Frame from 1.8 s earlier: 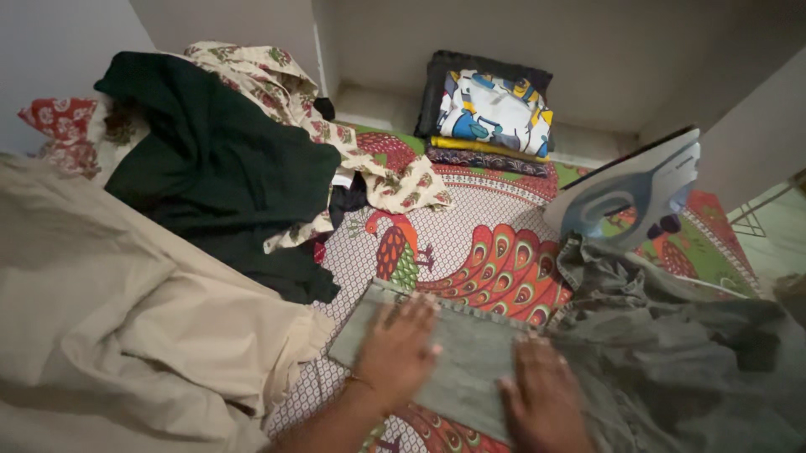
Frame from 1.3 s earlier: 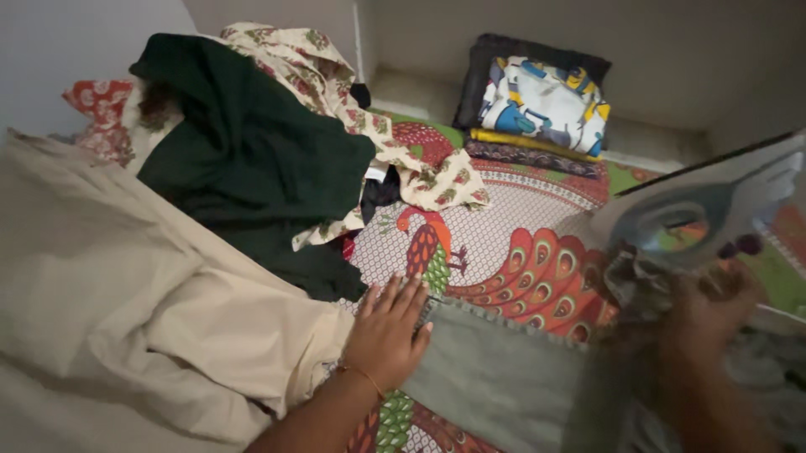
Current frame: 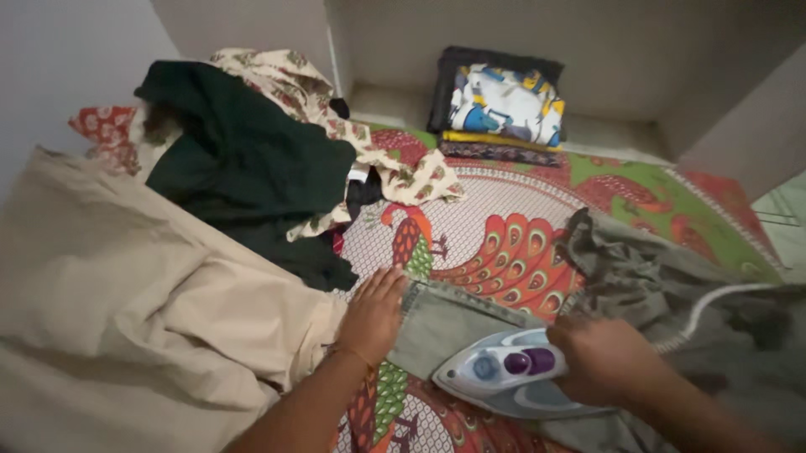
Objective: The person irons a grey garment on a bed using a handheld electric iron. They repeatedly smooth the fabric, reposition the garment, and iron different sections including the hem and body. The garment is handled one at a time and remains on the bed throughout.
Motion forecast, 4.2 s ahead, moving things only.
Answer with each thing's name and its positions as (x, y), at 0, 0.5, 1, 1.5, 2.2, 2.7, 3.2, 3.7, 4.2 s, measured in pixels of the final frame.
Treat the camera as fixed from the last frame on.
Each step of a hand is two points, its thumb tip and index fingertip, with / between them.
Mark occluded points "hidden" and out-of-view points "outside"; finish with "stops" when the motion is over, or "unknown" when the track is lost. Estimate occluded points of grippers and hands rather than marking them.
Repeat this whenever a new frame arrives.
blue and white electric iron: (523, 375) (492, 382) (487, 355) (465, 307) (584, 386) (561, 384) (528, 370) (495, 334) (498, 299)
grey embroidered top: (642, 333) (639, 353) (632, 347) (622, 339) (639, 335) (644, 335) (661, 351) (643, 343) (626, 327)
left hand: (397, 302)/(403, 278) (380, 309)/(368, 289) (372, 305)/(363, 307) (366, 303)/(360, 306) (371, 304)/(360, 305) (366, 306)/(365, 298) (365, 307)/(366, 297) (364, 308)/(365, 297) (356, 310)/(361, 299)
right hand: (557, 372)/(553, 344) (520, 375)/(526, 351) (505, 345)/(515, 318) (481, 294)/(491, 279) (596, 378)/(608, 360) (581, 380)/(585, 349) (547, 363)/(551, 335) (509, 323)/(522, 306) (508, 284)/(521, 267)

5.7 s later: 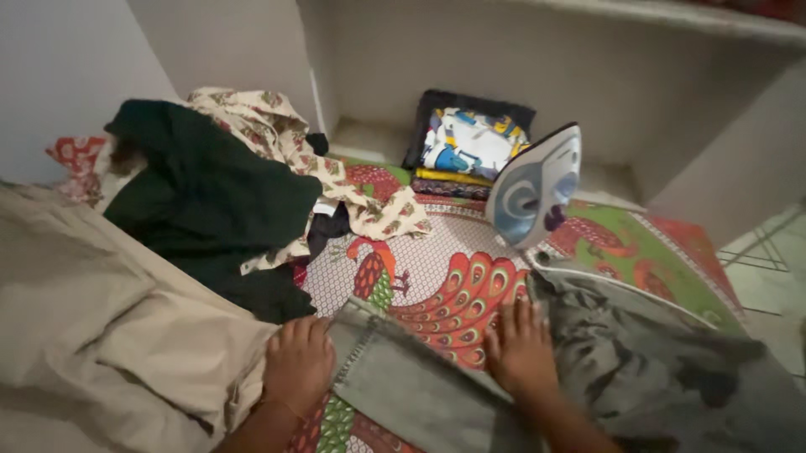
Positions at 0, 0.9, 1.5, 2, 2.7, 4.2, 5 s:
grey embroidered top: (598, 377) (658, 399) (604, 304) (523, 228) (565, 232) (453, 349) (445, 350)
left hand: (333, 344)/(325, 323) (569, 427)/(572, 414) (596, 117)/(610, 68) outside (414, 77)/(420, 61) (418, 391)/(395, 348) (473, 361)/(464, 321)
right hand: (490, 332)/(510, 301) outside/(671, 443) (687, 281)/(748, 170) (765, 213)/(781, 162) outside (545, 414)/(571, 368) (494, 362)/(513, 328)

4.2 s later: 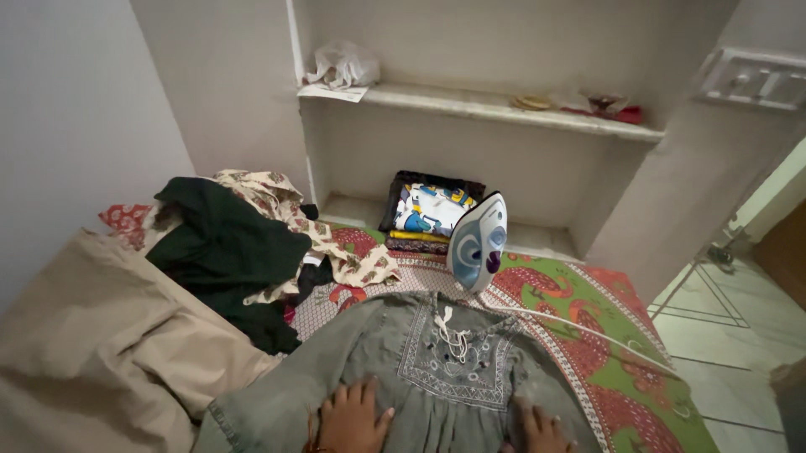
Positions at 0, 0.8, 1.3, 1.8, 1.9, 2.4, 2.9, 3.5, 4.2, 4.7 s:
blue and white electric iron: (477, 244) (477, 244) (477, 244) (480, 242) (480, 237) (456, 294) (431, 325) (423, 316) (425, 329) (426, 352)
grey embroidered top: (428, 396) (422, 400) (422, 400) (422, 400) (422, 400) (422, 400) (422, 400) (416, 407) (410, 408) (410, 418)
left hand: (389, 415)/(370, 379) (435, 388)/(428, 356) (409, 345)/(399, 315) (410, 344)/(399, 312) (409, 344)/(399, 312) (387, 344)/(387, 325) (361, 313)/(350, 290) (362, 304)/(354, 301) (360, 362)/(333, 340) (344, 375)/(332, 377)
right hand: (504, 444)/(525, 400) (457, 396)/(474, 365) (491, 363)/(515, 335) (475, 274)/(485, 264) (477, 269)/(484, 262) (481, 312)/(487, 302) (453, 333)/(459, 332) (440, 324)/(441, 319) (439, 334)/(439, 324) (441, 349)/(444, 341)

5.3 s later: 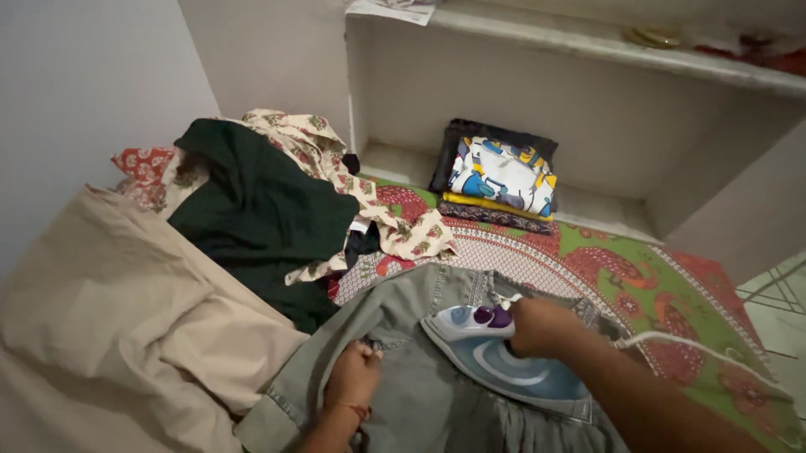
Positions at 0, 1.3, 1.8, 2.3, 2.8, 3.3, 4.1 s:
blue and white electric iron: (506, 357) (462, 354) (459, 351) (459, 349) (477, 361) (515, 353) (488, 313)
grey embroidered top: (453, 390) (447, 406) (445, 402) (448, 401) (443, 404) (450, 392) (438, 380)
right hand: (517, 349)/(518, 330) (477, 341)/(472, 329) (473, 339)/(470, 328) (476, 339)/(472, 329) (489, 353)/(486, 340) (530, 336)/(538, 333) (496, 295)/(502, 297)

